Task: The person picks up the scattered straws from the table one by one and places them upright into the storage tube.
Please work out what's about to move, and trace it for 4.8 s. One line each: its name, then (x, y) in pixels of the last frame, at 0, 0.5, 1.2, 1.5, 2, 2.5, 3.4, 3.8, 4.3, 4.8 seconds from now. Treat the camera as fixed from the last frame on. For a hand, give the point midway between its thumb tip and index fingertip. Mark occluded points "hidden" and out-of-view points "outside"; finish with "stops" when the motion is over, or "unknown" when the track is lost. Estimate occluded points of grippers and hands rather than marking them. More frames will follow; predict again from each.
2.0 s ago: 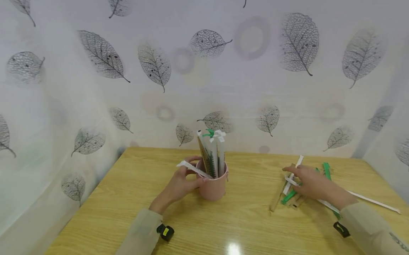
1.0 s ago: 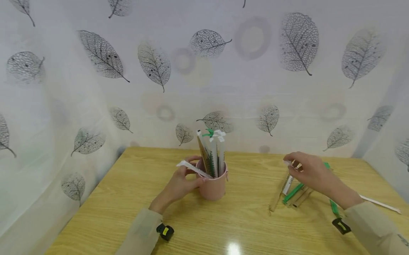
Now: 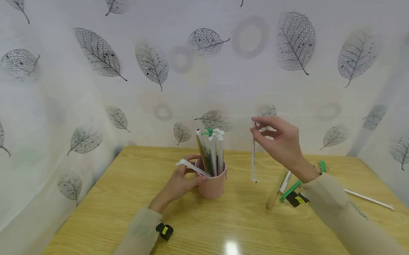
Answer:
white wrapped straw: (254, 152) (231, 139) (222, 154) (222, 157) (222, 159) hidden hidden hidden hidden hidden
white wrapped straw: (355, 194) (355, 194) (355, 194) (355, 194) (355, 194) (355, 194) (321, 179) (313, 182) (313, 176) (319, 168)
right hand: (253, 127) (238, 112) (224, 141) (223, 147) (223, 148) (251, 148) (315, 178) (308, 178) (307, 176) (309, 165)

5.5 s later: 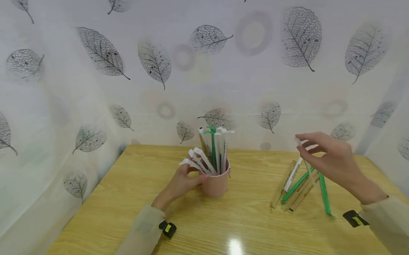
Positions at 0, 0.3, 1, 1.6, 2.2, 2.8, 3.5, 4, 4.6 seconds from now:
white wrapped straw: (305, 161) (288, 157) (260, 140) (235, 138) (226, 152) (225, 153) hidden hidden hidden
brown wrapped straw: (304, 193) (304, 193) (304, 193) (304, 193) (304, 193) (304, 193) (304, 193) (304, 193) (310, 200)
right hand: (297, 144) (289, 139) (268, 119) (243, 118) (227, 140) (236, 142) (304, 166) (301, 169) (302, 173)

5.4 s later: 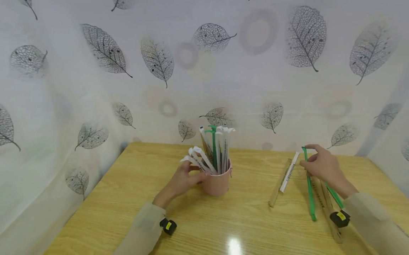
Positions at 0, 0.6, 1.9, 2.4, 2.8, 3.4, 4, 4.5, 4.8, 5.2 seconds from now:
green wrapped straw: (309, 184) (305, 171) (246, 134) (232, 142) (230, 151) stops
right hand: (304, 154) (307, 144) (251, 112) (236, 121) (230, 137) (231, 146) (282, 155) (308, 170) (310, 172) (305, 162)

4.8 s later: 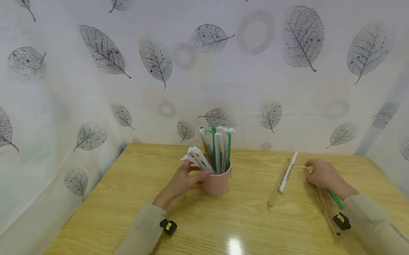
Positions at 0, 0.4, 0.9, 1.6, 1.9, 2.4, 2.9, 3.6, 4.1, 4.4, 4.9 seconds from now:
brown wrapped straw: (321, 200) (317, 194) (300, 169) (274, 149) (261, 141) (243, 132) (231, 141) (225, 157) stops
right hand: (308, 171) (303, 162) (297, 138) (278, 124) (266, 114) (253, 106) (236, 120) (229, 149) (244, 156) (270, 188) (270, 201)

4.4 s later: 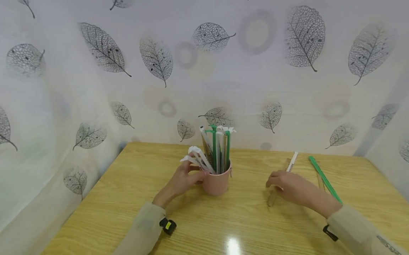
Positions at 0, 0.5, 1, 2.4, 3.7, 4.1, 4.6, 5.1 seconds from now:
brown wrapped straw: (273, 196) (283, 181) (287, 183) (274, 151) (231, 138) (229, 146) (229, 153) (229, 152)
white wrapped straw: (291, 164) (298, 170) (327, 190) stops
right hand: (270, 188) (270, 201) (265, 202) (277, 133) (234, 116) (230, 132) (229, 149) (249, 144)

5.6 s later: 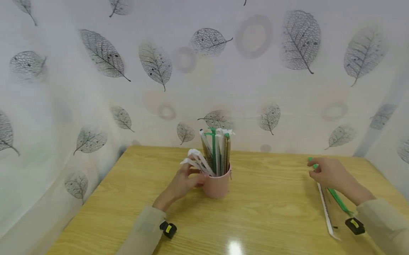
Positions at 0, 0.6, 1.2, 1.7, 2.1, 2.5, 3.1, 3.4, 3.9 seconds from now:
white wrapped straw: (324, 204) (303, 202) (297, 185) (289, 162) (271, 146) (244, 136) (231, 146) (229, 152) (227, 157)
right hand: (309, 169) (303, 175) (296, 155) (292, 135) (274, 126) (248, 119) (235, 127) (231, 139) (227, 152)

